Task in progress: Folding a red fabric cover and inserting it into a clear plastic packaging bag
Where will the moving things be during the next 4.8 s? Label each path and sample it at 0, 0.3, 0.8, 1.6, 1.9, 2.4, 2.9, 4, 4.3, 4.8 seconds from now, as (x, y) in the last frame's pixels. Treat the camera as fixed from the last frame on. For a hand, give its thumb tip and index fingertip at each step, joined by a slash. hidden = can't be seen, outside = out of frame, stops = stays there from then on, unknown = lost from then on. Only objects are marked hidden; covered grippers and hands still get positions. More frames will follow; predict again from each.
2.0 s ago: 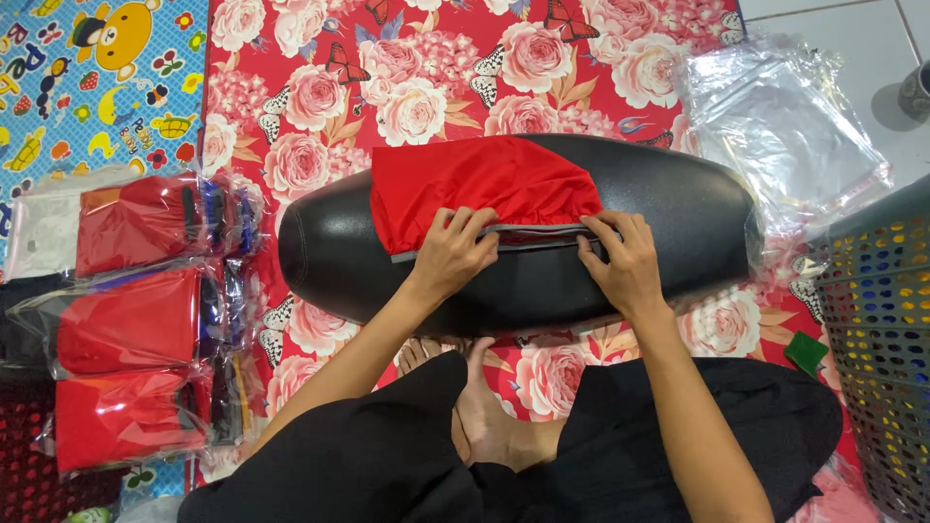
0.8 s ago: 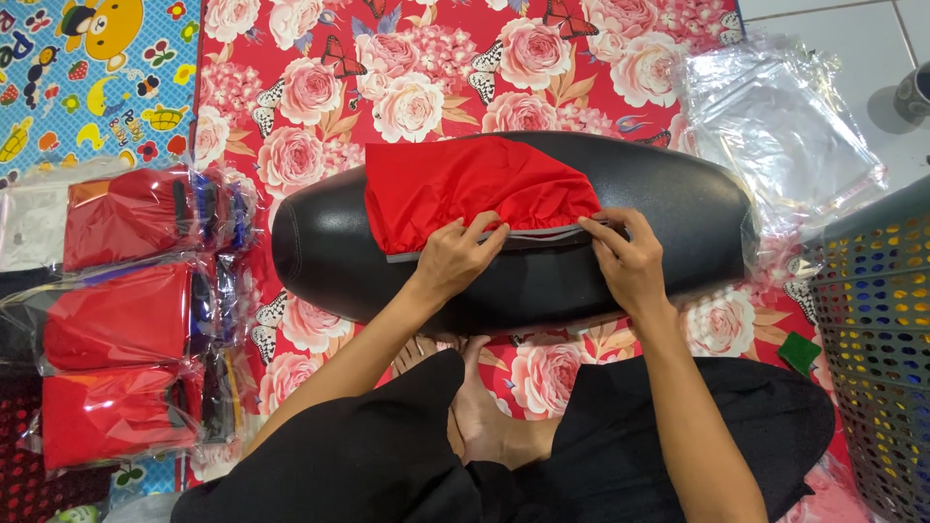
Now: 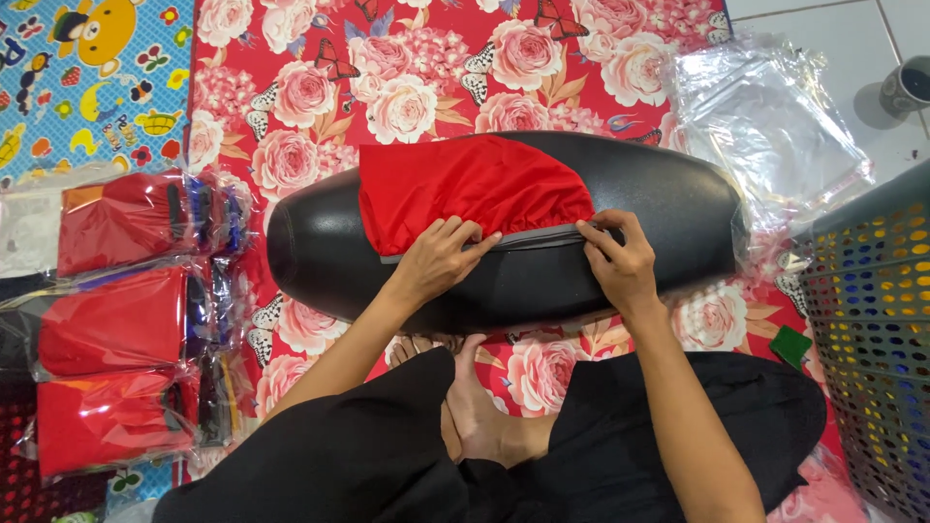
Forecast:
red fabric cover with gray trim: (468, 189) (467, 189) (468, 188) (468, 194) (469, 196) (465, 195) (468, 196) (485, 203) (498, 204) (497, 210)
left hand: (483, 245)/(496, 237) (487, 250)/(484, 240) (486, 245)/(485, 237) (481, 252)/(483, 243) (450, 259)/(440, 253) (388, 256)/(381, 252) (381, 257)/(378, 252) (404, 267)/(397, 260) (418, 263)/(409, 263) (420, 268)/(412, 274)
right hand: (594, 230)/(580, 224) (585, 233)/(585, 222) (586, 232)/(580, 224) (588, 250)/(583, 245) (585, 247)/(584, 243) (580, 249)/(581, 245) (587, 244)/(584, 239) (610, 266)/(612, 259) (620, 272)/(618, 264) (620, 272)/(617, 266)

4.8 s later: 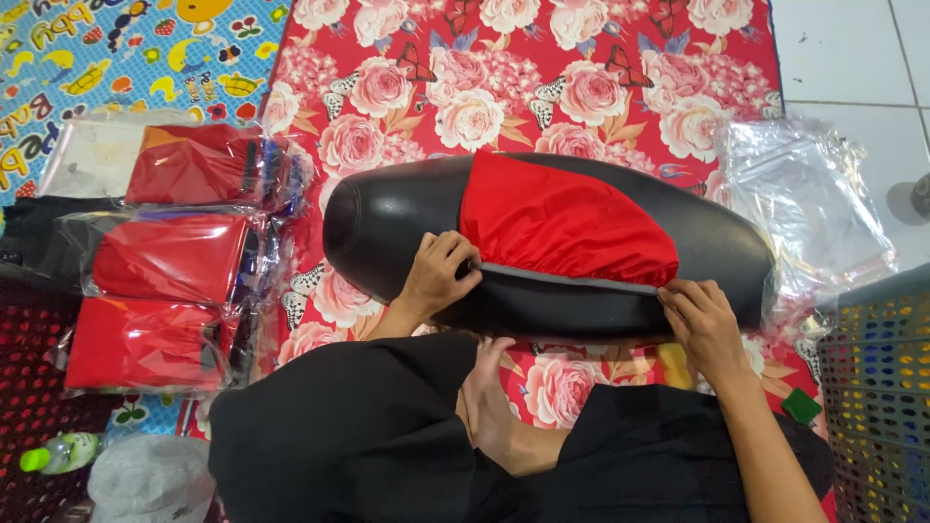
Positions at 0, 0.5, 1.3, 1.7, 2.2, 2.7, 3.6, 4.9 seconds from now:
red fabric cover with gray trim: (559, 221) (561, 225) (559, 215) (563, 217) (567, 216) (564, 224) (576, 255) (576, 234)
left hand: (477, 260)/(472, 262) (484, 155)/(492, 159) (483, 151)/(472, 161) (476, 142)/(470, 154) (491, 240)/(470, 256) (501, 257)/(479, 263) (531, 180)/(515, 166) (550, 290)/(519, 293)
right hand: (660, 301)/(658, 294) (668, 301)/(664, 300) (662, 298)/(659, 286) (666, 296)/(663, 279) (662, 288)/(676, 285) (660, 293)/(682, 286) (542, 373)/(528, 367) (577, 287)/(581, 289)

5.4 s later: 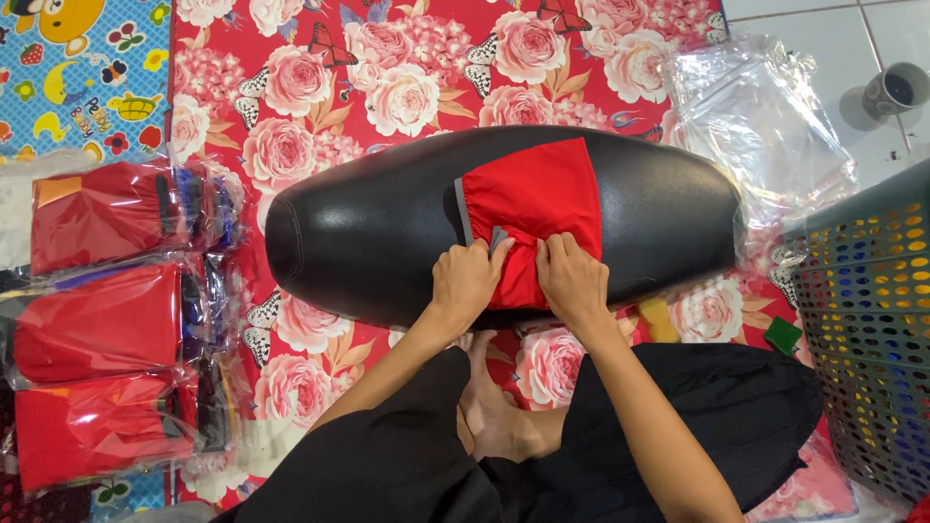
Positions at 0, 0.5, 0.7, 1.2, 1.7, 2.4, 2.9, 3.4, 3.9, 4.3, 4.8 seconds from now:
left hand: (512, 246)/(485, 266) (520, 262)/(518, 257) (518, 304)/(515, 263) (509, 299)/(501, 274) (505, 216)/(493, 212) (501, 192)/(482, 196) (498, 180)/(483, 194) stops
right hand: (539, 241)/(550, 256) (538, 241)/(551, 251) (542, 241)/(550, 240) (542, 315)/(543, 278) (587, 213)/(583, 212) (571, 180)/(584, 193) (588, 180)/(586, 195) (583, 172)/(592, 198) (589, 180)/(602, 179) (617, 181)/(617, 172) (520, 213)/(522, 180)

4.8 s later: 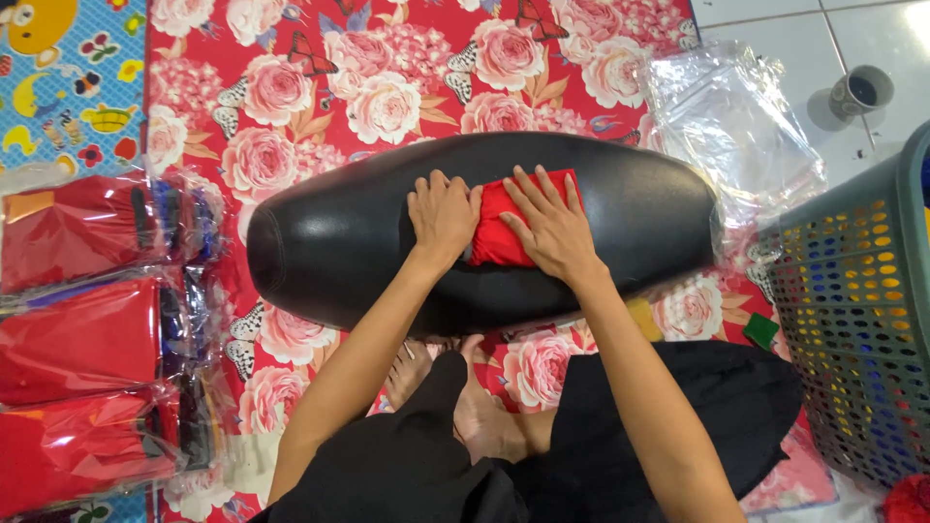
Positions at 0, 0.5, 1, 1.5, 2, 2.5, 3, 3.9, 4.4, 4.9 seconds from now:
red fabric cover with gray trim: (516, 219) (520, 218) (525, 222) (525, 223) (536, 219) (532, 222) (539, 221) (515, 228) (517, 226) (505, 178)
left hand: (480, 187)/(460, 200) (492, 179)/(478, 182) (526, 223)/(494, 178) (517, 222)/(488, 184) (506, 228)/(491, 184) (518, 227)/(487, 185) (506, 235)/(488, 185) (480, 231)/(446, 197) (484, 234)/(464, 205) (524, 244)/(535, 233)
right hand: (504, 216)/(506, 184) (515, 215)/(516, 180) (519, 215)/(518, 178) (539, 205)/(539, 171) (482, 226)/(482, 190) (551, 209)/(562, 171) (488, 241)/(496, 197) (510, 233)/(510, 193) (518, 226)/(516, 186) (537, 224)/(513, 217)

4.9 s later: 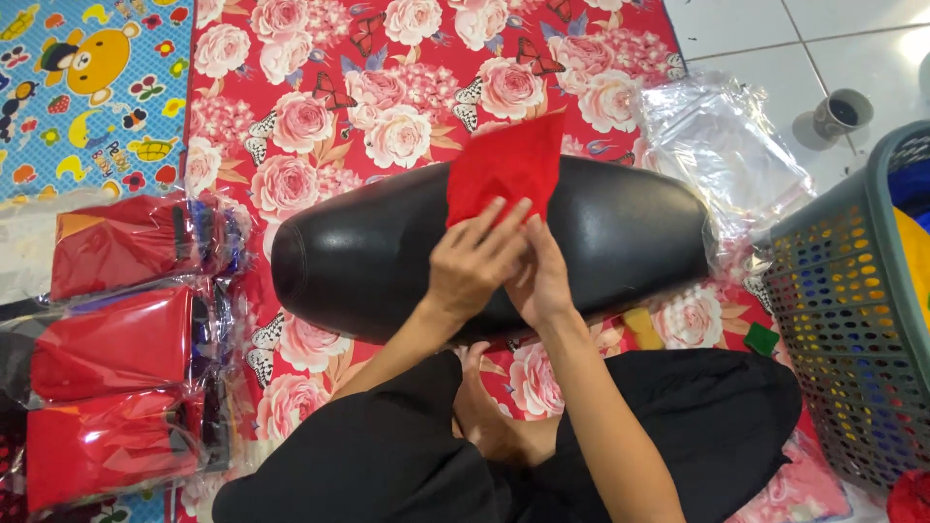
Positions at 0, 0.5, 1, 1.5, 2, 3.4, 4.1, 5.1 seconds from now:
red fabric cover with gray trim: (504, 182) (503, 215) (498, 227) (505, 236) (512, 234) (506, 241) stops
left hand: (520, 235)/(530, 226) (527, 281)/(531, 268) (451, 201)/(441, 187) (461, 208)/(459, 203) (461, 203)/(460, 208) (472, 196)/(464, 206) (477, 185)/(468, 197) (440, 226)/(439, 219)
right hand: (534, 225)/(513, 220) (526, 249)/(534, 258) (533, 255)/(531, 256) (548, 254)/(540, 256) (549, 241)/(559, 247) (540, 244)/(549, 253) stops

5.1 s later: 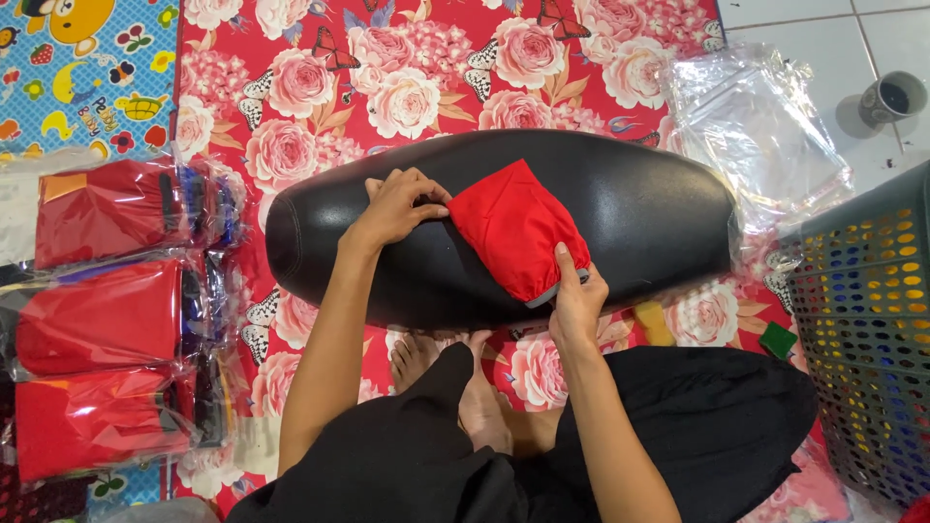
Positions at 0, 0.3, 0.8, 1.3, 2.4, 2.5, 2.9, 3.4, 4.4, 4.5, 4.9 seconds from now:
left hand: (448, 212)/(446, 204) (447, 217)/(448, 204) (437, 200)/(441, 195) (527, 236)/(535, 202) (511, 182)/(518, 154) (540, 209)/(556, 184) (553, 260)/(573, 230) (529, 214)/(537, 176) (468, 200)/(466, 193) (468, 197)/(468, 196) (472, 193)/(470, 193)
right hand: (559, 237)/(560, 249) (560, 239)/(559, 249) (559, 238)/(559, 250) (558, 230)/(559, 245) (561, 246)/(567, 270) (561, 247)/(566, 271) (558, 247)/(565, 267) (561, 249)/(568, 268) (567, 245)/(572, 267) stops

